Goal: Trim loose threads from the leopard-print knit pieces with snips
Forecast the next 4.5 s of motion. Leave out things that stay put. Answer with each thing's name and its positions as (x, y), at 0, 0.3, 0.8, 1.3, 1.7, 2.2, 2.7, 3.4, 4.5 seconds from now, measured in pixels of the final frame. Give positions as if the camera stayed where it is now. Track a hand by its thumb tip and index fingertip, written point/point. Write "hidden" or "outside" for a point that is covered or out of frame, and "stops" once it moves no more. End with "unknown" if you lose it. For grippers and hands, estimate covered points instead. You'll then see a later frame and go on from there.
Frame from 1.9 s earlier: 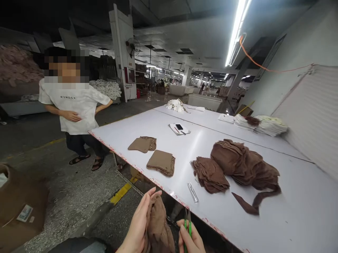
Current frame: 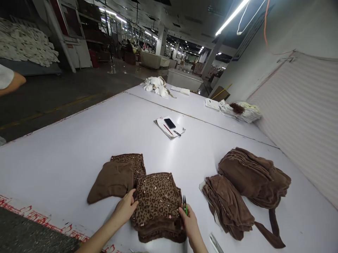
green-handled thread snips: (185, 207) (186, 210) (184, 213) (177, 206) (172, 208) (172, 223) (171, 220) (172, 219) (183, 211)
right hand: (180, 206)/(180, 209) (184, 210)/(181, 210) (178, 210)/(177, 207) (172, 205)/(171, 207) (172, 207)/(170, 212) (172, 210)/(166, 221) (171, 210)/(166, 220) (173, 212)/(170, 223) (175, 210)/(178, 212)

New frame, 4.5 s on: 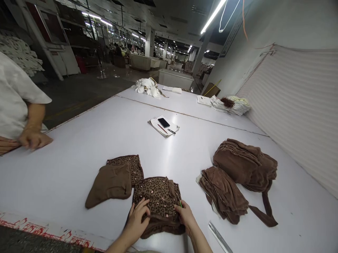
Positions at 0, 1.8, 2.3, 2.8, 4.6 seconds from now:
green-handled thread snips: (181, 204) (227, 194) (242, 196) (239, 194) hidden
small stack of brown and leopard knit pieces: (223, 193) (228, 192) (240, 194) (239, 192) (221, 193)
right hand: (173, 203)/(176, 206) (228, 194)/(226, 189) (238, 193)/(233, 192) (235, 191)/(233, 191) unknown

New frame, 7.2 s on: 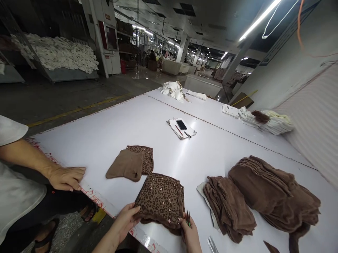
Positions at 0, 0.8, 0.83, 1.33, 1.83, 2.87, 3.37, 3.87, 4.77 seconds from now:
green-handled thread snips: (189, 220) (188, 218) (188, 218) (190, 230) (162, 223) (183, 207) (192, 199) (218, 195) (266, 188)
leopard-print knit piece with brown backing: (161, 199) (161, 203) (161, 203) (160, 204) (159, 202) (162, 202) (157, 187) stops
small stack of brown and leopard knit pieces: (228, 207) (228, 207) (228, 207) (228, 207) (228, 207) (228, 207) (228, 207) (231, 205) (271, 221)
pale grey paper pattern piece: (204, 197) (204, 197) (204, 197) (204, 197) (204, 197) (204, 197) (204, 197) (204, 197) (259, 205)
right hand: (180, 217)/(180, 214) (179, 221)/(180, 219) (180, 222)/(181, 219) (184, 222)/(183, 218) (159, 233)/(153, 220) unknown

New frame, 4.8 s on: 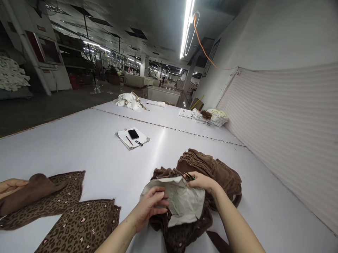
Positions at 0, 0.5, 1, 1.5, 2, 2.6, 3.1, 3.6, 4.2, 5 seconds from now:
green-handled thread snips: (189, 176) (177, 176) (168, 175) (154, 162) (144, 152) (136, 144) (164, 159) (177, 211) (148, 225) (104, 246)
leopard-print knit piece with brown backing: hidden hidden hidden hidden hidden hidden (161, 183) (166, 193) (164, 198) (70, 238)
small stack of brown and leopard knit pieces: (178, 213) (167, 211) (165, 206) stops
pale grey paper pattern piece: (178, 198) (163, 186) (149, 165) (132, 163) (128, 147) (129, 142) (132, 143) stops
left hand: (164, 191)/(166, 189) (149, 190)/(144, 191) (131, 167)/(133, 172) (118, 167)/(120, 170) (117, 147)/(120, 150) (120, 147)/(122, 149) unknown
right hand: (188, 185)/(182, 178) (175, 197)/(175, 187) (167, 176)/(162, 171) (142, 144)/(141, 143) (144, 144)/(143, 143) (135, 143)/(134, 142) (162, 156)/(161, 155) (174, 206)/(174, 202) unknown

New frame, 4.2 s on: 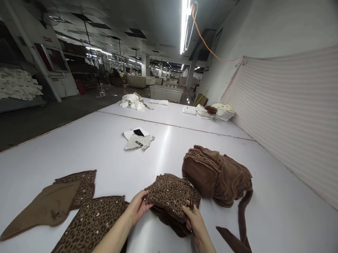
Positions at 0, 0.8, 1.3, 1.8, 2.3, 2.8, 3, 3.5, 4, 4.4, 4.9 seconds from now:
green-handled thread snips: (157, 221) (118, 240) (117, 241) (116, 241) (115, 234) hidden hidden hidden hidden (118, 234) (115, 236)
leopard-print knit piece with brown backing: (172, 195) (87, 231) (85, 231) (87, 230) (83, 232) stops
left hand: (150, 192)/(151, 191) outside (93, 242)/(100, 237) (100, 238)/(104, 240) (100, 236)/(105, 240) (100, 236)/(105, 240) (100, 237)/(105, 240) (102, 236)/(107, 240) (102, 235)/(106, 239) (99, 237)/(103, 240) (98, 239)/(102, 242)

